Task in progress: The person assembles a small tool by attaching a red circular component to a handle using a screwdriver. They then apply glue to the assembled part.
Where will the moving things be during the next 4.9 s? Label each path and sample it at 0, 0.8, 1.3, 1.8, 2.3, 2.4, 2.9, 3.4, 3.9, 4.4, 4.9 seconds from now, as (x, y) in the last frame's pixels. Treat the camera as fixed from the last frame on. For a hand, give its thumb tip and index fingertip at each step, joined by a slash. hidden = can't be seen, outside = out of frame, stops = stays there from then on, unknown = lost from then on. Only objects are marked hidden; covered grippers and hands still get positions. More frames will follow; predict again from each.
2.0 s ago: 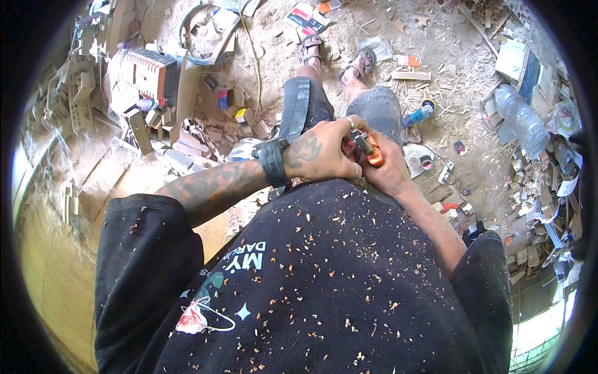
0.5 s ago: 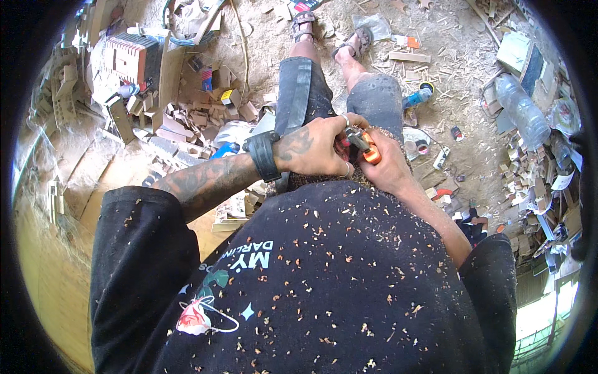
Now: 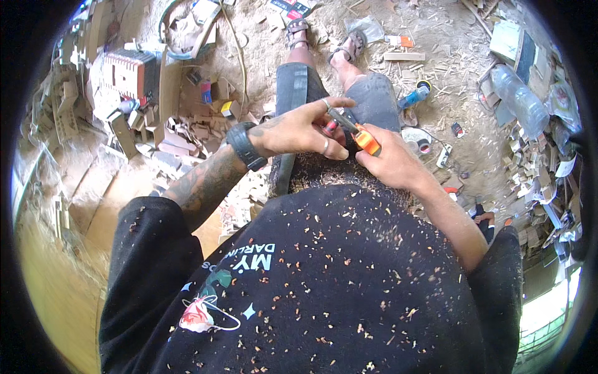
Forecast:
orange-handled pliers: (363, 139) (379, 83) (376, 77) (390, 78) (387, 77) (387, 74) (398, 69) (388, 59) (379, 59) (374, 55) (353, 44)
red circular hole saw: (326, 128) (334, 79) (336, 77) (339, 77) (334, 78) (335, 78) (349, 68) (345, 56) (332, 36) (327, 27) (306, 15)
red cylindrical arbor shaft: (333, 124) (345, 67) (345, 66) (346, 63) (343, 64) (342, 63) (361, 57) (354, 46) (349, 36) (345, 26) (336, 19)
left hand: (340, 157)/(352, 106) (361, 94)/(329, 59) (360, 89)/(332, 62) (312, 53)/(359, 83) (306, 49)/(360, 88) (306, 48)/(364, 89) (355, 75)/(342, 48) (368, 75)/(332, 37) (354, 47)/(327, 13) (354, 31)/(326, 3) outside
right hand: (362, 155)/(363, 140) (380, 104)/(383, 103) (383, 100)/(379, 88) (396, 99)/(384, 80) (392, 93)/(383, 75) (393, 92)/(384, 74) (401, 91)/(404, 84) (390, 80)/(396, 71) (362, 75)/(372, 67) (354, 72)/(372, 58) (331, 60)/(335, 64)

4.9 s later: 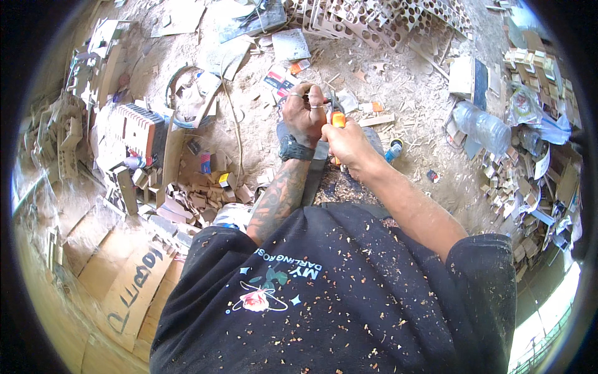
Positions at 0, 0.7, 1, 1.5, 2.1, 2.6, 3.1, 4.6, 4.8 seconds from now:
orange-handled pliers: (337, 118) (316, 118) (317, 120) (325, 130) (328, 140) (322, 140) (317, 137) (315, 176) (296, 164)
red circular hole saw: (307, 99) (297, 105) (298, 108) (306, 122) (303, 126) (301, 126) hidden (265, 190) (260, 177)
red cylindrical arbor shaft: (326, 101) (302, 104) (303, 107) (311, 120) hidden hidden hidden (287, 187) (270, 174)
left hand: (312, 85)/(314, 85) (283, 96)/(301, 98) (283, 98)/(300, 101) (291, 109)/(306, 115) (313, 116)/(304, 119) (304, 117)/(302, 121) (306, 133)/(303, 133) (253, 203)/(275, 210) (265, 187)/(275, 181)
right hand: (324, 131)/(326, 134) (311, 130)/(326, 115) (315, 132)/(326, 117) (323, 141)/(330, 125) (319, 155)/(321, 150) (316, 157)/(319, 156) (313, 153)/(316, 155) (316, 189)/(299, 171) (299, 174)/(285, 157)

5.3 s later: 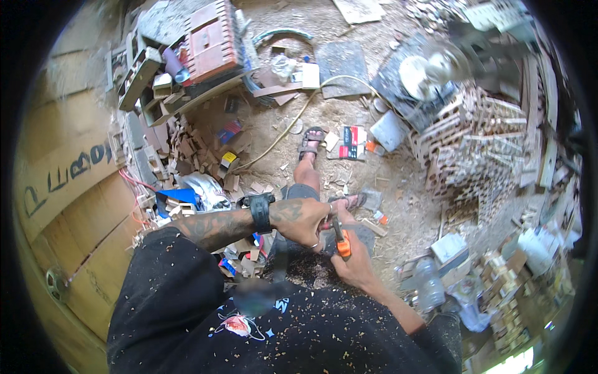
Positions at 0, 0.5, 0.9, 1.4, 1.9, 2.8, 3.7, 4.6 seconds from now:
orange-handled pliers: (343, 245) (312, 155) (310, 147) (328, 125) (313, 107) (315, 111) (314, 115) (315, 119)
red circular hole saw: (322, 224) (267, 144) (271, 142) (278, 132) (286, 106) (284, 113) (281, 117) (284, 123)
red cylindrical arbor shaft: (329, 223) (285, 140) (287, 138) (317, 115) (301, 98) (301, 106) (300, 110) (301, 115)
left hand: (316, 251)/(331, 231) (257, 135)/(280, 136) (265, 128)/(284, 139) (283, 119)/(288, 121) (296, 108)/(295, 98) (290, 114)/(288, 107) (287, 118)/(291, 114) (285, 116)/(292, 117)
right hand: (334, 252)/(339, 237) (308, 170)/(306, 149) (305, 153)/(304, 138) (322, 134)/(320, 126) (309, 118)/(307, 113) (310, 115)/(308, 104) (307, 121)/(305, 112) (307, 124)/(305, 114)

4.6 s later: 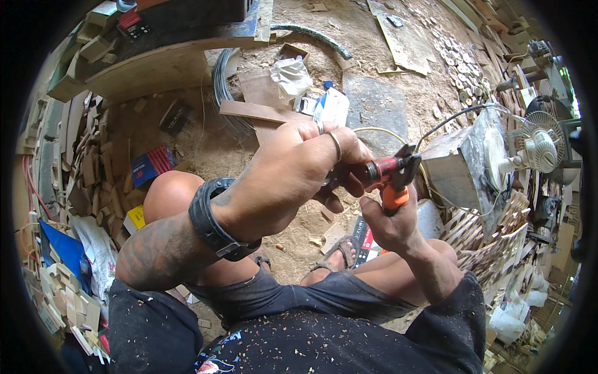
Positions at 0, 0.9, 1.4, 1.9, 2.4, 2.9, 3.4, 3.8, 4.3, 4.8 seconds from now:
orange-handled pliers: (395, 191) (401, 181) (416, 176) (400, 175) (401, 178) (412, 187) (411, 190) (425, 178) (430, 179) (437, 183)
red circular hole saw: (332, 178) (340, 164) (338, 144) (345, 156) (344, 143) (350, 153) (348, 154) (359, 161) (364, 185) (366, 192)
red cylindrical arbor shaft: (384, 168) (389, 154) (417, 141) (393, 139) (397, 145) (400, 161) (390, 184) (431, 181) (422, 194) (423, 203)
left hand: (356, 149)/(369, 162) (361, 112)/(368, 150) (295, 70)/(359, 121) (347, 92)/(363, 131) (385, 149)/(380, 140) (389, 171)/(384, 152) (383, 167)/(378, 175) (399, 185)/(405, 174) (412, 215)/(414, 183) (411, 227)/(419, 186)
right hand: (364, 200)/(370, 172) (373, 191)/(380, 165) (385, 191)/(388, 170) (373, 202)/(368, 174) (370, 206)/(369, 177) (383, 194)/(395, 163) (384, 186)/(403, 164) (385, 182)/(404, 158) (386, 165)/(412, 154) (395, 166)/(429, 150)

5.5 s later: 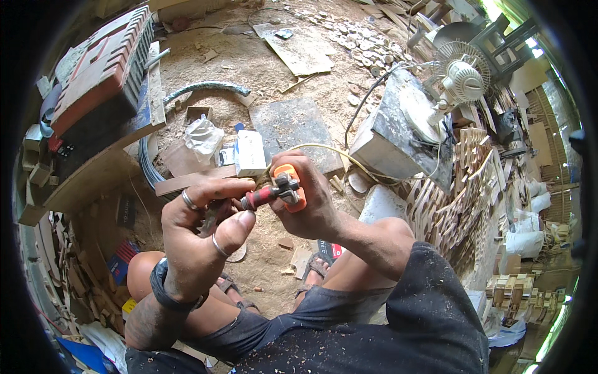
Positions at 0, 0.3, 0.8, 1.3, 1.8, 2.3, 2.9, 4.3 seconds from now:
orange-handled pliers: (290, 189) (305, 180) (302, 184) (297, 183) (306, 182) (307, 187) (304, 185) (307, 193)
red circular hole saw: (215, 215) (222, 207) (217, 205) (211, 202) (220, 211) (218, 219) (222, 224) (235, 249)
red cylindrical arbor shaft: (259, 197) (276, 189) (276, 186) (273, 178) (278, 191) (285, 215) (289, 209) (289, 226)
left hand: (252, 217)/(251, 187) (249, 207)/(255, 186) (236, 193)/(254, 184) (237, 199)/(252, 181) (253, 213)/(253, 192) (250, 222)/(261, 214) (255, 233)/(261, 212) (251, 229)/(265, 218)
right hand: (272, 197)/(277, 168) (288, 185)/(286, 161) (275, 194)/(274, 173) (267, 196)/(265, 175) (280, 191)/(281, 167) (278, 193)/(282, 175) (268, 197)/(275, 174) (278, 193)/(280, 179)

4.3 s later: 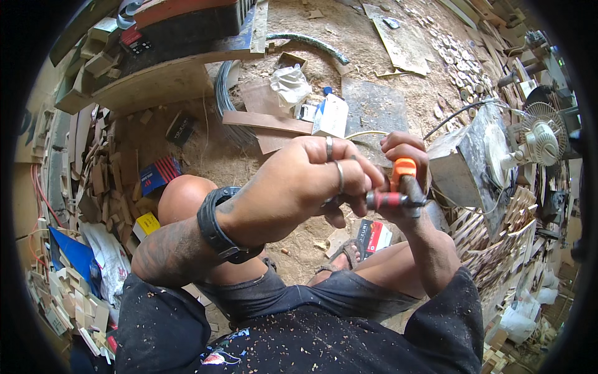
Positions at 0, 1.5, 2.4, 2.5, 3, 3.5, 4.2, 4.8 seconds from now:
orange-handled pliers: (406, 177) (405, 165) (408, 178) (408, 178) (378, 185) (370, 182) (377, 179) (364, 183)
red circular hole saw: (331, 201) (331, 187) (324, 156) (325, 156) (334, 161) (340, 163) (310, 140) (333, 151)
red cylindrical arbor shaft: (385, 200) (399, 174) (397, 144) (395, 145) (356, 153) (352, 146) (358, 138) (344, 145)
left hand: (364, 187)/(375, 182) (352, 136)/(379, 157) (282, 76)/(328, 124) (284, 76)/(329, 126) (311, 90)/(336, 124) (348, 127)/(338, 124) (345, 135)/(338, 123) (323, 89)/(331, 121)
right hand: (374, 165)/(389, 152) (359, 174)/(382, 142) (374, 189)/(382, 163) (374, 190)/(382, 163) (353, 208)/(356, 183) (350, 209)/(349, 199) (358, 206)/(354, 194) (346, 209)/(345, 190)

